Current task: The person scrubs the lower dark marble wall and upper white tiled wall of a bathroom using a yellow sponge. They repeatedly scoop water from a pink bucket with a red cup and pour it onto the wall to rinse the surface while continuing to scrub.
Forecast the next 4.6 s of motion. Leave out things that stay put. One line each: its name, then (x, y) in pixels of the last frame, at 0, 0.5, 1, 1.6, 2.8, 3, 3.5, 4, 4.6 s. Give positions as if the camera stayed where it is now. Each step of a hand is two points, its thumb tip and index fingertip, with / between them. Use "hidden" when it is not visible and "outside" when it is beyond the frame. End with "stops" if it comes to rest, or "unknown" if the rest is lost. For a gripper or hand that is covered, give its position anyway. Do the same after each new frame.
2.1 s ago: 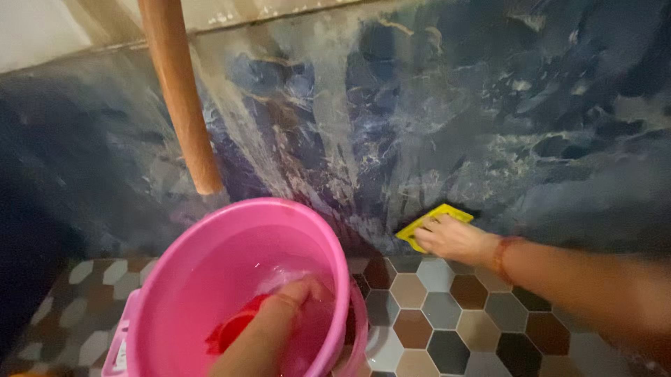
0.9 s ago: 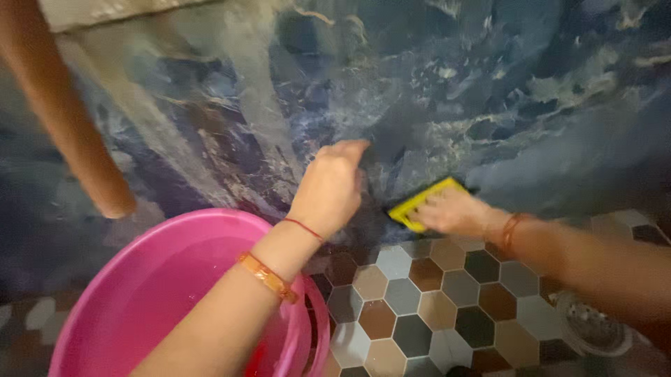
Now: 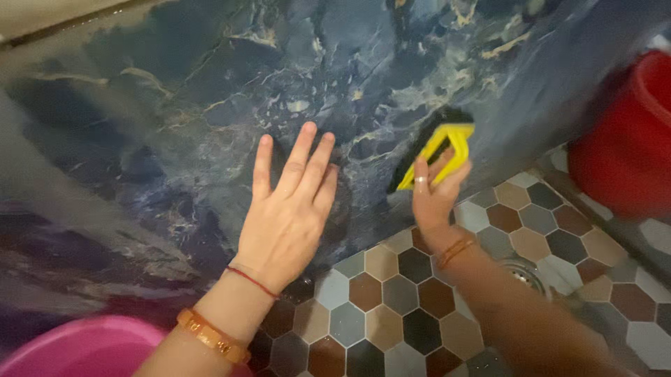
yellow scrubber with black pad: (436, 154) (470, 193) (430, 197) (441, 130) (206, 146) (218, 224) (98, 240) outside (220, 272)
left hand: (321, 199)/(326, 168) (336, 212)/(351, 180) (337, 188)/(350, 146) (320, 198)/(342, 142) (158, 270)/(162, 256) (163, 280)/(165, 280) (177, 345)/(177, 345) (121, 333)/(88, 304) (95, 300)/(41, 270)
right hand: (420, 168)/(448, 153) (473, 190)/(457, 195) (434, 190)/(425, 194) (418, 157)/(456, 142) (239, 183)/(202, 161) (224, 233)/(182, 228) (119, 262)/(69, 259) (48, 161)/outside (226, 297)/(195, 300)

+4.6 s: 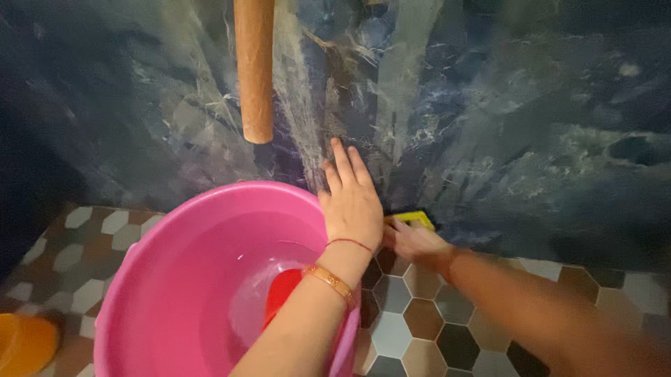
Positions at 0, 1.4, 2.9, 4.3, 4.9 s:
yellow scrubber with black pad: (407, 223) (386, 120) hidden outside hidden
left hand: (361, 187)/(347, 148) (352, 177)/(331, 136) (363, 186)/(356, 153) outside unknown
right hand: (400, 246)/(378, 232) (378, 133)/(354, 107) unknown

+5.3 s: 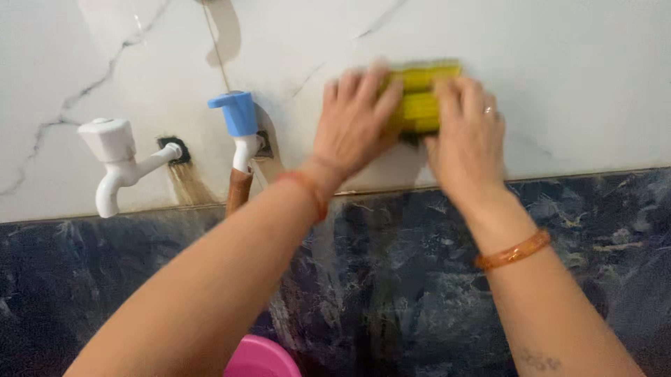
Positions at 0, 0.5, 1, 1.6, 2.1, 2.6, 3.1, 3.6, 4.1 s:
yellow scrubber with black pad: (414, 99) (425, 184) (436, 134) (302, 58) (184, 69) (100, 101) (150, 199) (222, 215) (239, 212)
left hand: (391, 136)/(400, 90) (410, 190)/(441, 169) (416, 166)/(444, 131) (257, 72)/(290, 35) (147, 92)/(163, 32) (74, 115)/(80, 76) (165, 232)/(120, 200) (220, 247)/(186, 214) (239, 247)/(210, 212)
right hand: (432, 144)/(443, 96) (446, 202)/(464, 159) (419, 194)/(458, 134) (343, 116)/(318, 49) (226, 87)/(187, 52) (153, 138)/(119, 92) (205, 229)/(199, 192) (204, 275)/(197, 216) (232, 195)/(257, 147)

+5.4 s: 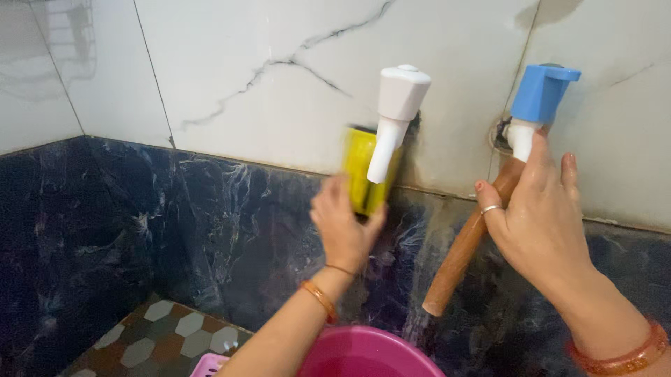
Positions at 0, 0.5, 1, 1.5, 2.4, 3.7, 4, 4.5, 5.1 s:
yellow scrubber with black pad: (369, 170) (430, 217) (437, 249) (450, 297) (467, 256) (328, 67) (234, 187) (265, 197) (273, 197)
left hand: (372, 202)/(335, 175) (416, 249)/(398, 207) (410, 276)/(411, 245) (417, 294)/(442, 279) (429, 261)/(443, 233) (345, 109)/(292, 89) (256, 175)/(249, 196) (296, 203)/(271, 219) (316, 206)/(282, 213)
right hand: (480, 186)/(533, 130) (476, 185)/(535, 125) (474, 186)/(538, 126) (471, 186)/(536, 130) (472, 186)/(539, 126) (470, 196)/(536, 132) (467, 199)/(532, 140) (469, 200)/(530, 143) (464, 198)/(531, 141)

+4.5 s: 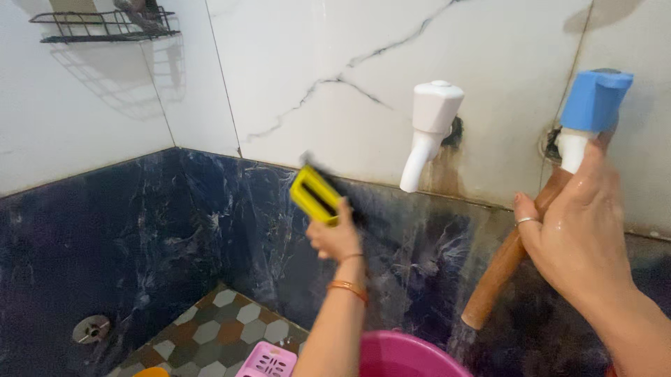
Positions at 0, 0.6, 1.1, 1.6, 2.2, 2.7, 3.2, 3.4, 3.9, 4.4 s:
yellow scrubber with black pad: (319, 196) (326, 196) (396, 205) (482, 223) (645, 240) (669, 283) outside outside (429, 304) (457, 349)
pink bucket: (404, 358) (404, 358) (404, 358) (404, 358) (404, 358) (404, 358) (404, 358) outside outside outside
left hand: (346, 203)/(323, 217) (364, 206)/(333, 211) (431, 227)/(387, 216) (539, 262)/(479, 237) outside/(623, 255) (614, 310)/(620, 262) (507, 372)/(526, 358) outside/(472, 360) (358, 320)/(363, 316) (248, 336)/(249, 311)
right hand: (520, 203)/(591, 144) (514, 201)/(591, 142) (520, 209)/(598, 137) outside outside outside outside outside (432, 327)/(435, 320) (459, 361)/(456, 358)

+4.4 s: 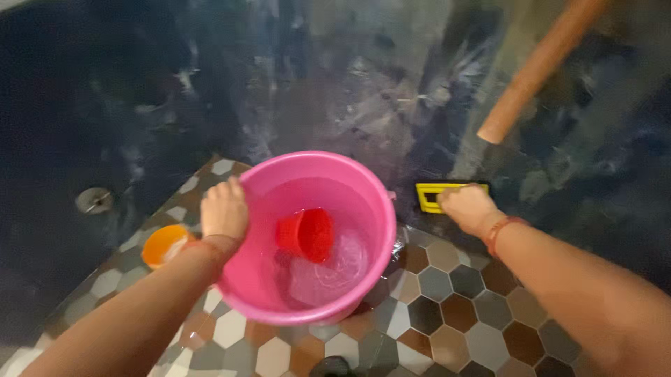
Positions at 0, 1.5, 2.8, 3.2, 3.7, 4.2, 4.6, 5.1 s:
yellow scrubber with black pad: (451, 197) (426, 130) (428, 88) (377, 35) outside outside outside outside
red plastic cup: (307, 235) (384, 94) (340, 46) (297, 151) (278, 217) hidden hidden hidden
pink bucket: (304, 238) (306, 207) stops
left hand: (238, 197)/(235, 174) (394, 64)/(381, 61) (364, 6)/(343, 10) (330, 127)/(316, 118) (305, 7)/outside outside outside (274, 1)/outside
right hand: (452, 207)/(448, 204) (417, 138)/(397, 121) (416, 109)/(409, 85) (361, 63)/(362, 12) outside outside (430, 8)/outside (442, 89)/outside

